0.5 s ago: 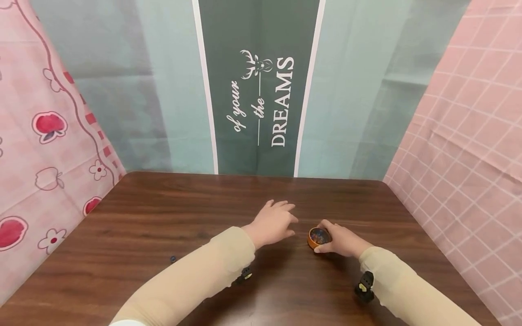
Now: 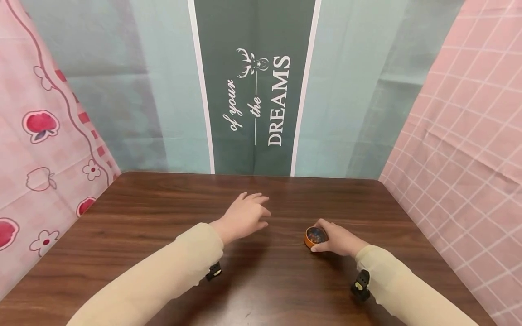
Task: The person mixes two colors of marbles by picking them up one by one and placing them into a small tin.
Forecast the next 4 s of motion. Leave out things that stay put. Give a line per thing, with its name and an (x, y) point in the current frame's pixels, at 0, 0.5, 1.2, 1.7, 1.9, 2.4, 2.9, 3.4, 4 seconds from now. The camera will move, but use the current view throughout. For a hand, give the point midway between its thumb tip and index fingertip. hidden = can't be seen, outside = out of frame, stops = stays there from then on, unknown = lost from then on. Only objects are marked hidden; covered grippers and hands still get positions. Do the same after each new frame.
small dark marble: (168, 258) (168, 258) (168, 258) (168, 258) (168, 258) (168, 258) (168, 258) (170, 252) (169, 221)
left hand: (273, 224) (249, 223) (216, 210) (197, 205) (190, 208) (178, 233) (171, 251) (164, 259) (169, 227)

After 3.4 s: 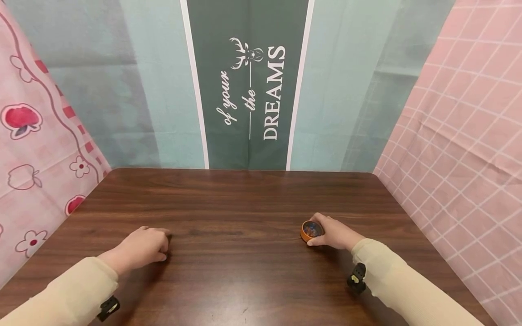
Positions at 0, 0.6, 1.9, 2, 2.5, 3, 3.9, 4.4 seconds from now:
small dark marble: (166, 254) (164, 222) (217, 205) (222, 206) (241, 209) (260, 210) (286, 218) (302, 226)
left hand: (162, 261) (166, 228) (222, 210) (227, 211) (248, 214) (267, 216) (293, 223) (309, 231)

